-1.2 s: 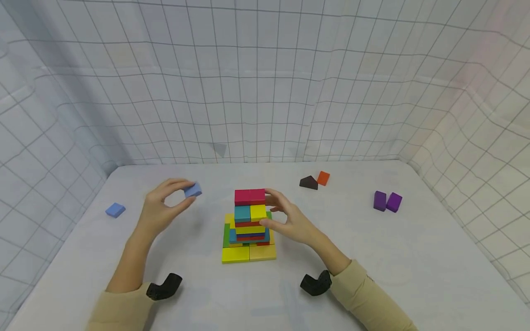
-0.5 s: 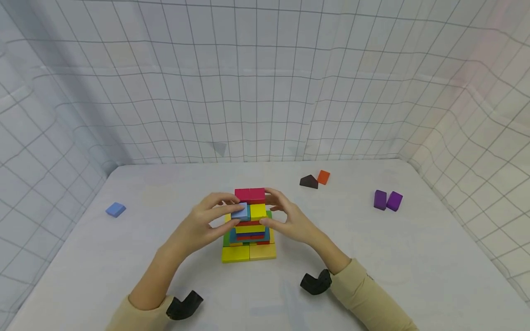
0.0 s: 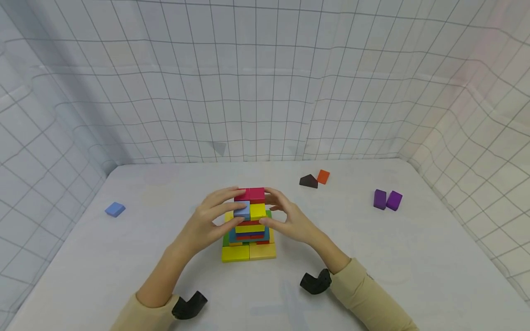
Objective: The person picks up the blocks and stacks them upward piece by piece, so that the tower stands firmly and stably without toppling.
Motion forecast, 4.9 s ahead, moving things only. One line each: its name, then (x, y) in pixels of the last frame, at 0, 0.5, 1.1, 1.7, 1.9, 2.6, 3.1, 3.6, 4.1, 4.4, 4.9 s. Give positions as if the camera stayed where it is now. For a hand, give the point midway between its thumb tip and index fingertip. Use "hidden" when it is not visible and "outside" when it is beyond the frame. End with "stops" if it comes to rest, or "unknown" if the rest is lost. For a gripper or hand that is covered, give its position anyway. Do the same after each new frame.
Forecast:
light blue square block: (115, 210) (115, 210) (115, 210) (118, 211) (131, 204) (241, 198) (258, 210) stops
left hand: (235, 215) (236, 213) (147, 192) (116, 207) (130, 200) (236, 199) (255, 215) (255, 215) (245, 207) (234, 203) (232, 205)

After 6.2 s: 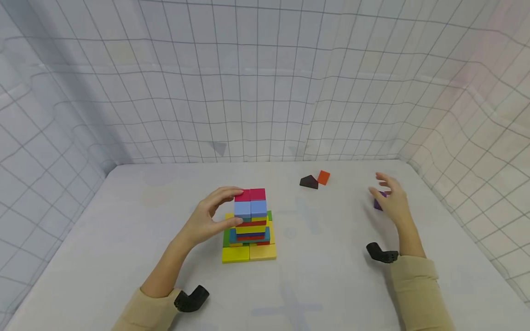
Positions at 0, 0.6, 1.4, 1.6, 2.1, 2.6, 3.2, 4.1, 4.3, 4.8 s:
bright purple rectangular block: (395, 201) (395, 200) (392, 185) (353, 174) (262, 187) (250, 192) stops
dark purple rectangular block: (379, 200) (379, 200) (379, 200) (379, 200) (379, 200) (379, 200) (379, 200) (378, 199) (373, 199) (362, 189)
right hand: (363, 181) (383, 198) (385, 190) (351, 179) (263, 190) (250, 193) (282, 177) (368, 201) (368, 202) (357, 192)

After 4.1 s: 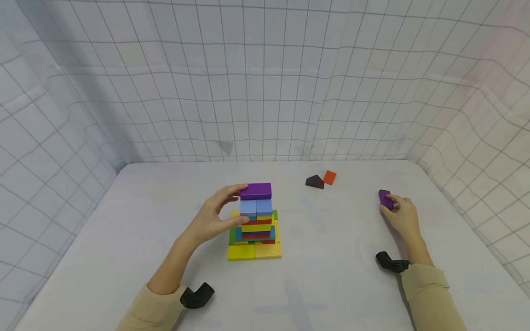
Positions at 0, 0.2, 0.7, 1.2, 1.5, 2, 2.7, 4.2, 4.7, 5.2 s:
dark purple rectangular block: (386, 200) (381, 200) (369, 189) (282, 192) (263, 204) (256, 204) (251, 205) stops
dark brown triangular block: (315, 182) (315, 182) (315, 182) (315, 182) (315, 182) (315, 182) (315, 182) (304, 174) (263, 180) (254, 186)
right hand: (376, 201) (376, 203) (364, 192) (283, 194) (265, 206) (259, 207) (257, 198) (297, 173) (261, 179) (248, 185)

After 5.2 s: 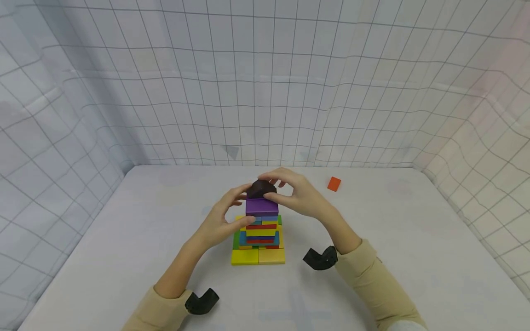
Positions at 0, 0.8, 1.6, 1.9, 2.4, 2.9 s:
orange triangular block: (334, 184) (334, 184) (331, 189) (314, 176) (269, 198) hidden
right hand: (254, 189) (326, 179) (323, 187) (307, 177) (264, 199) unknown

